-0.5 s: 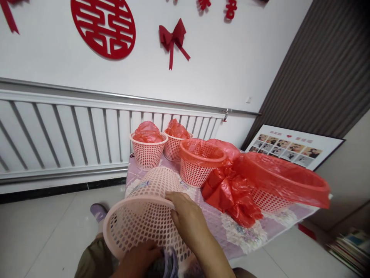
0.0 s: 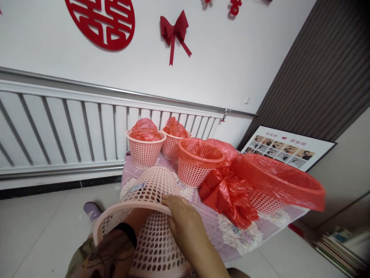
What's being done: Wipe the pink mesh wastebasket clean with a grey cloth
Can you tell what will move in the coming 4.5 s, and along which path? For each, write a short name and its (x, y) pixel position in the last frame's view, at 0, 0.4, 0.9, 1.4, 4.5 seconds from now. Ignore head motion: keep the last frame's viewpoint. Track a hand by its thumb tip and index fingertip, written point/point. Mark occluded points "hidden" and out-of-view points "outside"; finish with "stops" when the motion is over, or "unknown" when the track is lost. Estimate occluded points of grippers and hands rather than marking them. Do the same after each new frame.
unlined pink mesh wastebasket: (146, 220) (146, 223) (143, 227) (143, 223) (149, 210)
grey cloth: (157, 268) (153, 267) (149, 267) (154, 266) (156, 208)
right hand: (173, 214)/(160, 202) (174, 215)/(160, 202) (175, 213)/(164, 195) (184, 224)/(178, 209) (178, 208)/(166, 195)

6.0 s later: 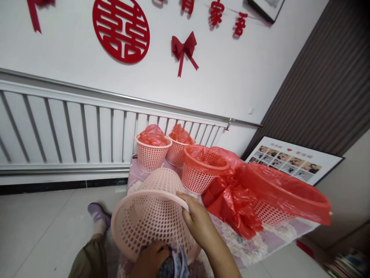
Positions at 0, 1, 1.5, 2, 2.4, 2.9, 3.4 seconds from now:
unlined pink mesh wastebasket: (156, 216) (155, 212) (152, 217) (156, 220) (156, 220) (156, 215) (165, 216)
right hand: (187, 210)/(174, 196) (184, 212)/(173, 201) (184, 213)/(173, 200) (186, 215)/(175, 202) (186, 214)/(175, 201) (186, 214)/(177, 201) (197, 220)/(197, 205)

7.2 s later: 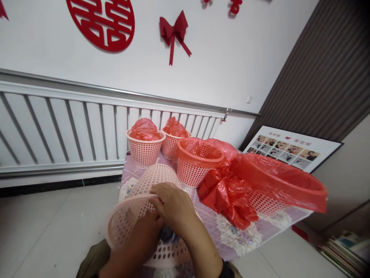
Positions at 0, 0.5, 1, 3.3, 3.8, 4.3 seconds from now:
grey cloth: hidden hidden (165, 249) hidden hidden (158, 210)
right hand: (150, 198)/(150, 194) (147, 197)/(150, 197) (149, 197)/(151, 193) (182, 209)/(169, 194) (180, 209)/(167, 195) (178, 208)/(165, 194)

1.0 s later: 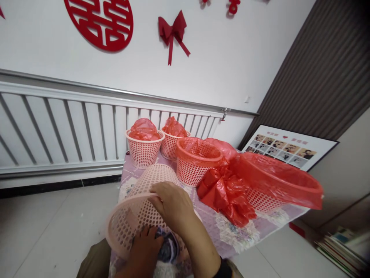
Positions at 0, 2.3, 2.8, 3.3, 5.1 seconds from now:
grey cloth: (165, 247) hidden hidden (158, 209) hidden
right hand: (149, 196)/(151, 193) (181, 208)/(169, 193) (180, 207)/(167, 194) (177, 206)/(165, 193) (179, 203)/(167, 190)

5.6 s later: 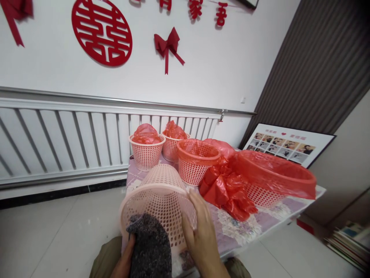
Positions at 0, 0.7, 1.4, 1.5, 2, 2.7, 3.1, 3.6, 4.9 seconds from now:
unlined pink mesh wastebasket: (158, 207) (161, 211) (173, 208) (169, 207) (169, 207) (166, 213) (168, 210) (163, 212) (161, 213)
grey cloth: hidden hidden (166, 184) (165, 187) (179, 187) (201, 219) (187, 184) (161, 188) (170, 186)

